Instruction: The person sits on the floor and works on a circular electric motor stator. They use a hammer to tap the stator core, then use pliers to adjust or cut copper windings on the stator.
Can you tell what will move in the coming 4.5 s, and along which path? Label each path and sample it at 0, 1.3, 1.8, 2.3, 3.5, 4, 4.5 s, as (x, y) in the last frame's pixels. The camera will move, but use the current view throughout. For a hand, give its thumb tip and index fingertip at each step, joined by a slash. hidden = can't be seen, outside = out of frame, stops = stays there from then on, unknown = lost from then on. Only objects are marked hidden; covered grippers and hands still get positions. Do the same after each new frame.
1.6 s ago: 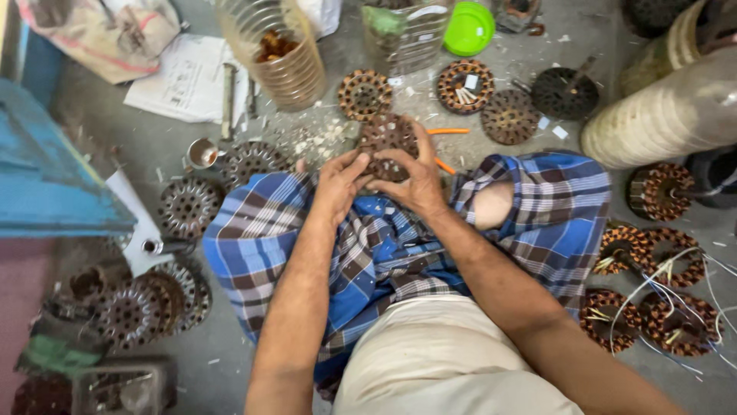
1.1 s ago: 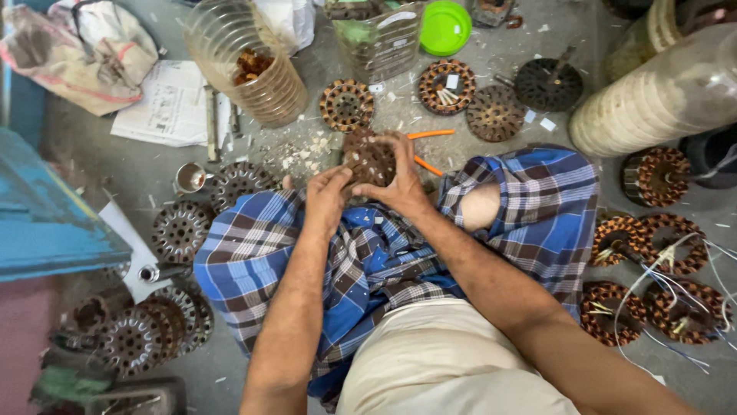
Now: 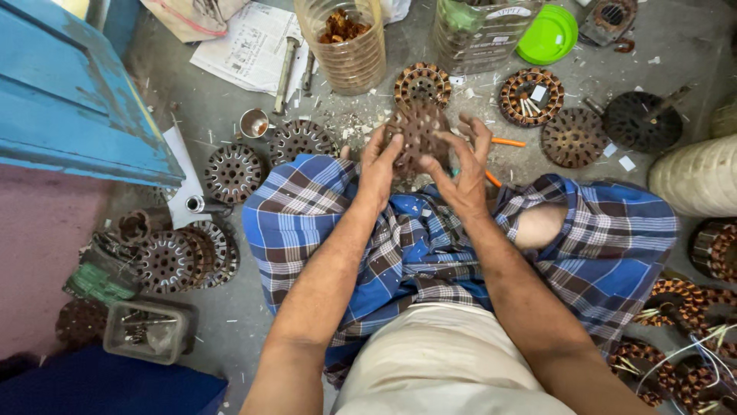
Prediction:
bare slotted stator core: (417, 138) (415, 161) (420, 168) (426, 165) (429, 156) (422, 163) (415, 160)
left hand: (400, 135)/(404, 121) (397, 139)/(406, 136) (404, 143)/(414, 135) (407, 145)/(411, 145) stops
right hand: (421, 160)/(438, 134) (404, 196)/(426, 132) (413, 202)/(422, 141) (410, 198)/(431, 136) (443, 152)/(456, 128) (435, 147)/(449, 140) (424, 162)/(428, 151)

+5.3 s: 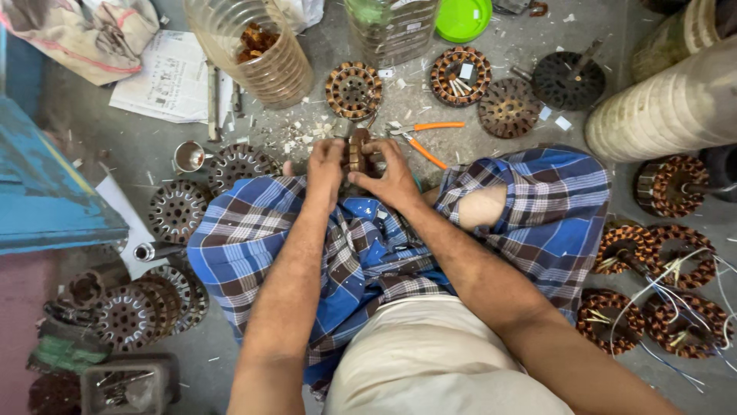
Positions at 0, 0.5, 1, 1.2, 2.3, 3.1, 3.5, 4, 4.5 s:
bare slotted stator core: (357, 156) (360, 154) (357, 152) (357, 149) (345, 148) (364, 162) (358, 152) (339, 140) (334, 142)
left hand: (338, 143)/(341, 141) (332, 143)/(336, 143) (348, 153)/(351, 147) (348, 156)/(350, 152) (314, 147)/(323, 147) (324, 145)/(326, 147) (322, 144)/(336, 138) (294, 140)/(312, 136) (277, 138)/(312, 126)
right hand: (353, 179)/(369, 151) (354, 176)/(367, 151) (358, 168)/(365, 155) (356, 170)/(363, 154) (349, 192)/(346, 159) (388, 142)/(382, 137) (381, 140)/(379, 113) (372, 154)/(374, 108) (362, 154)/(375, 114)

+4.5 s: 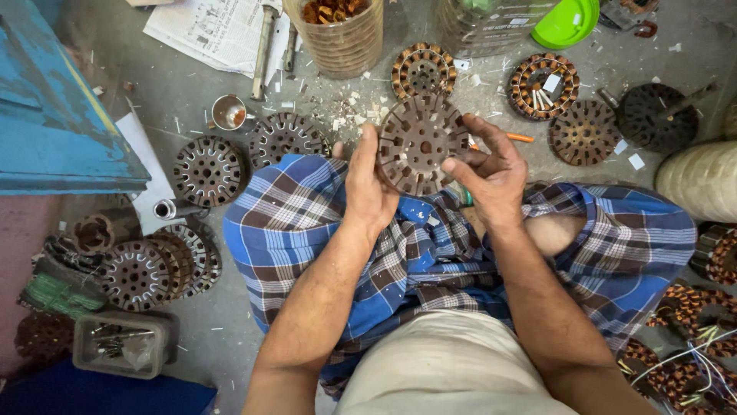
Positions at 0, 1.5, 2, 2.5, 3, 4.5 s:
bare slotted stator core: (421, 145) (443, 181) (454, 194) (413, 155) (380, 161) (386, 153)
long dark-handled screwdriver: hidden outside outside outside (476, 280) (453, 236)
left hand: (363, 130)/(400, 122) (421, 156)/(453, 143) (432, 173)/(466, 154) (352, 135)/(394, 102) (318, 140)/(363, 99) (333, 153)/(361, 96)
right hand: (449, 164)/(472, 121) outside outside outside (498, 340)/(508, 298) (469, 284)/(474, 249)

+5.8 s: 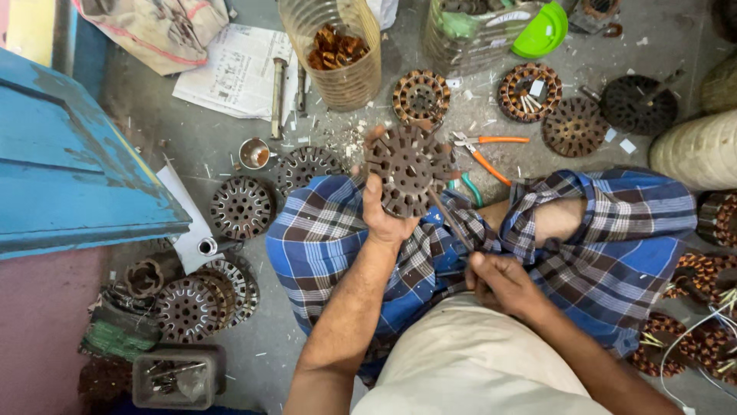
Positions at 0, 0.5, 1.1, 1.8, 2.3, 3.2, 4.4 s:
bare slotted stator core: (408, 169) (412, 163) (412, 159) (423, 180) (421, 170) (428, 183) (436, 181)
long dark-handled screwdriver: (458, 234) (459, 226) (456, 221) (487, 223) (475, 227) (476, 231) (527, 197)
left hand: (372, 181)/(383, 129) (391, 183)/(386, 126) (405, 185)/(386, 131) (367, 154)/(430, 127) (376, 169)/(404, 115) (397, 174)/(425, 132) (407, 169)/(438, 139)
right hand: (476, 259)/(471, 286) (472, 249)/(475, 281) (467, 243)/(472, 274) (504, 246)/(511, 266) (492, 249)/(488, 251) (489, 250)/(494, 274) (516, 239)/(521, 232)

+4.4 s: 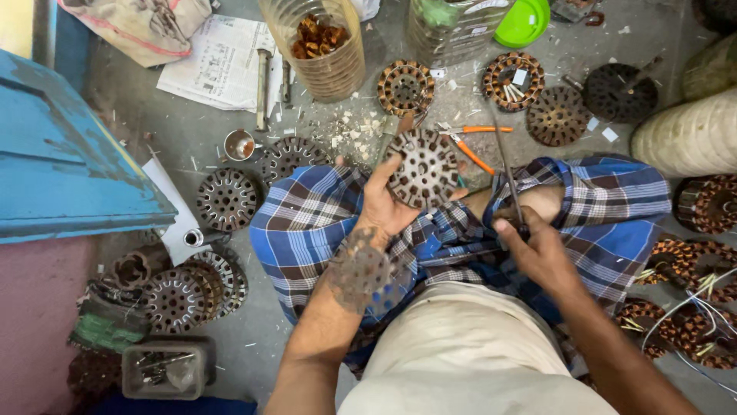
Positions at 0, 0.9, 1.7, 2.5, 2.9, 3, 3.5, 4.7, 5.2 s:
bare slotted stator core: (421, 168) (412, 164) (422, 161) (436, 177) (443, 178) (442, 178) (440, 178) (438, 185) (432, 177)
long dark-handled screwdriver: (510, 184) hidden (498, 252) stops
thin rusty lamination disc: (365, 272) (453, 241) hidden (650, 26) (650, 26) (650, 26) (650, 26) hidden hidden
left hand: (392, 157)/(423, 128) (404, 152)/(398, 146) (385, 150)/(406, 142) (409, 154)/(422, 145) (422, 159)/(426, 149) (421, 157)/(428, 153) (415, 152)/(422, 142) (412, 162)/(425, 155) (407, 159)/(421, 150)
right hand: (501, 226)/(506, 219) (471, 236)/(463, 229) (437, 162)/(457, 129) (453, 155)/(460, 139) (462, 159)/(468, 142) (461, 161)/(466, 143) (461, 162)/(467, 144) (437, 168)/(450, 148) (420, 203)/(426, 171)

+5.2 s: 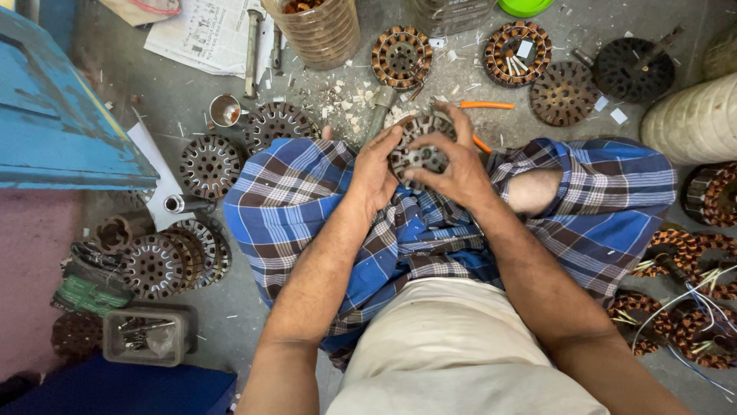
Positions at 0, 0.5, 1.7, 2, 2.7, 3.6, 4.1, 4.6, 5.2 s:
bare slotted stator core: (421, 150) (416, 156) (432, 143) (443, 135) (429, 133) (468, 188) (392, 259) (397, 254) (377, 228)
long dark-handled screwdriver: (479, 229) (479, 229) (479, 229) (479, 229) (479, 229) (513, 249) outside (631, 188) (650, 271)
left hand: (396, 129)/(413, 121) (396, 129)/(412, 123) (413, 134)/(415, 138) (406, 124)/(412, 126) (412, 141)/(411, 127) (450, 203)/(445, 184) (371, 269)/(375, 223) (382, 244)/(388, 209) (350, 217)/(352, 196)
right hand: (406, 176)/(415, 143) (407, 202)/(409, 148) (415, 182)/(431, 120) (418, 173)/(450, 110) (456, 135)/(465, 105) (499, 256)/(514, 220) (731, 289)/outside (598, 242)/(610, 220) (588, 329)/(614, 288)

